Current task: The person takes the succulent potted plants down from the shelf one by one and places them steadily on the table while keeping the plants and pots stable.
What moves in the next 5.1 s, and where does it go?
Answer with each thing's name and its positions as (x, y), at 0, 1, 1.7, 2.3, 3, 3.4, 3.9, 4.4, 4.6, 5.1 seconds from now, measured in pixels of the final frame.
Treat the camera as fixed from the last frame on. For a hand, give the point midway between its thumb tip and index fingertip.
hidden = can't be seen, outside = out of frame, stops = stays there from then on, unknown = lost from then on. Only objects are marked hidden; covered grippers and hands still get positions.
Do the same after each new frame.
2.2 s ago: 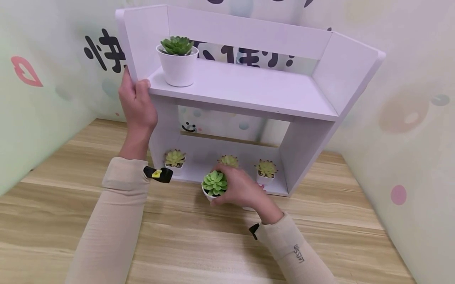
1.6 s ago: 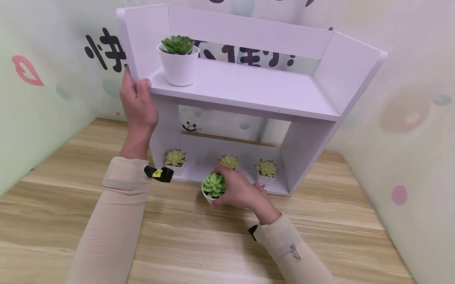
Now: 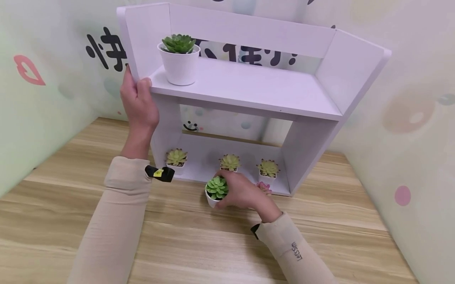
dark green succulent in round white pot: (179, 60) (179, 60) (179, 60) (179, 60) (179, 60) (179, 60) (179, 60) (177, 61) (177, 63) (180, 71)
right hand: (214, 193) (217, 189) (213, 166) (204, 121) (191, 70) (185, 61) (176, 61) (176, 62) (174, 63) (178, 70)

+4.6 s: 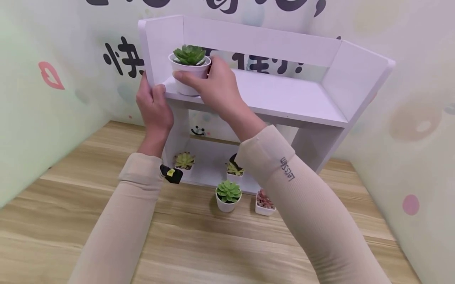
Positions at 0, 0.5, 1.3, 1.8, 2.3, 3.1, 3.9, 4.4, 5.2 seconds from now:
dark green succulent in round white pot: (190, 69) (193, 77) (196, 92) (197, 108) (199, 121) (201, 134) (201, 144) (199, 149) (197, 160)
right hand: (188, 70) (192, 76) (195, 93) (198, 107) (198, 120) (200, 132) (200, 144) (198, 149) (195, 160)

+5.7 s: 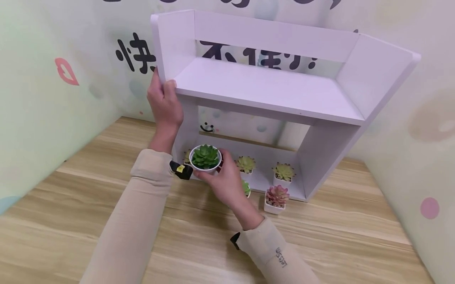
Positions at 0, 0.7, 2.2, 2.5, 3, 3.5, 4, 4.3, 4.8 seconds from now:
dark green succulent in round white pot: (205, 160) (201, 168) (203, 182) (202, 184) stops
right hand: (204, 161) (200, 168) (202, 181) (203, 184) (203, 184) (203, 178) (207, 170) (221, 164) (252, 162)

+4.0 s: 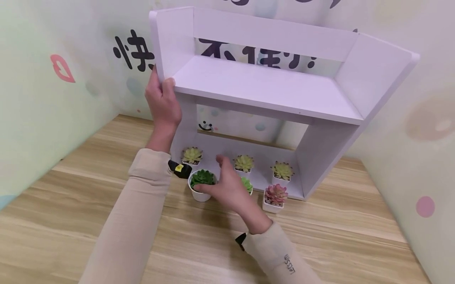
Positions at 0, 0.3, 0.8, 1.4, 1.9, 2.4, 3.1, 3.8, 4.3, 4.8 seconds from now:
yellow-green succulent in square white pot: (282, 174) (282, 174) (282, 174) (282, 174) (282, 174) (284, 173) (285, 173) (290, 168) (292, 168) (300, 173)
right hand: (206, 169) (220, 163) (252, 161) (285, 159) (290, 163) (285, 169) (277, 172) (280, 169) (283, 170) (291, 172)

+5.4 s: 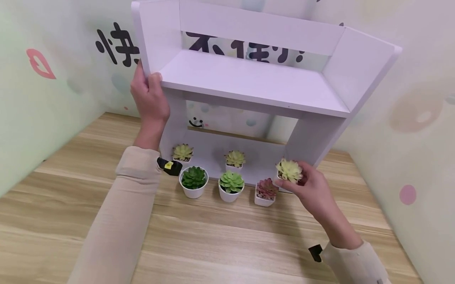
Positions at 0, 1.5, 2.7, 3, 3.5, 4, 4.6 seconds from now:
yellow-green succulent in square white pot: (289, 174) (283, 194) (271, 210) (267, 213) stops
right hand: (280, 175) (274, 193) (262, 208) (259, 213) stops

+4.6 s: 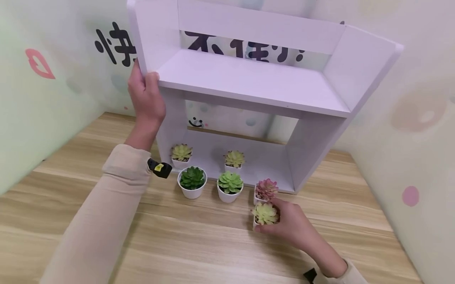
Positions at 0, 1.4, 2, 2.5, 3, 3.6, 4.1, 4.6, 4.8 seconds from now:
right hand: (259, 216) (266, 194) (257, 166) (247, 161) (240, 163) stops

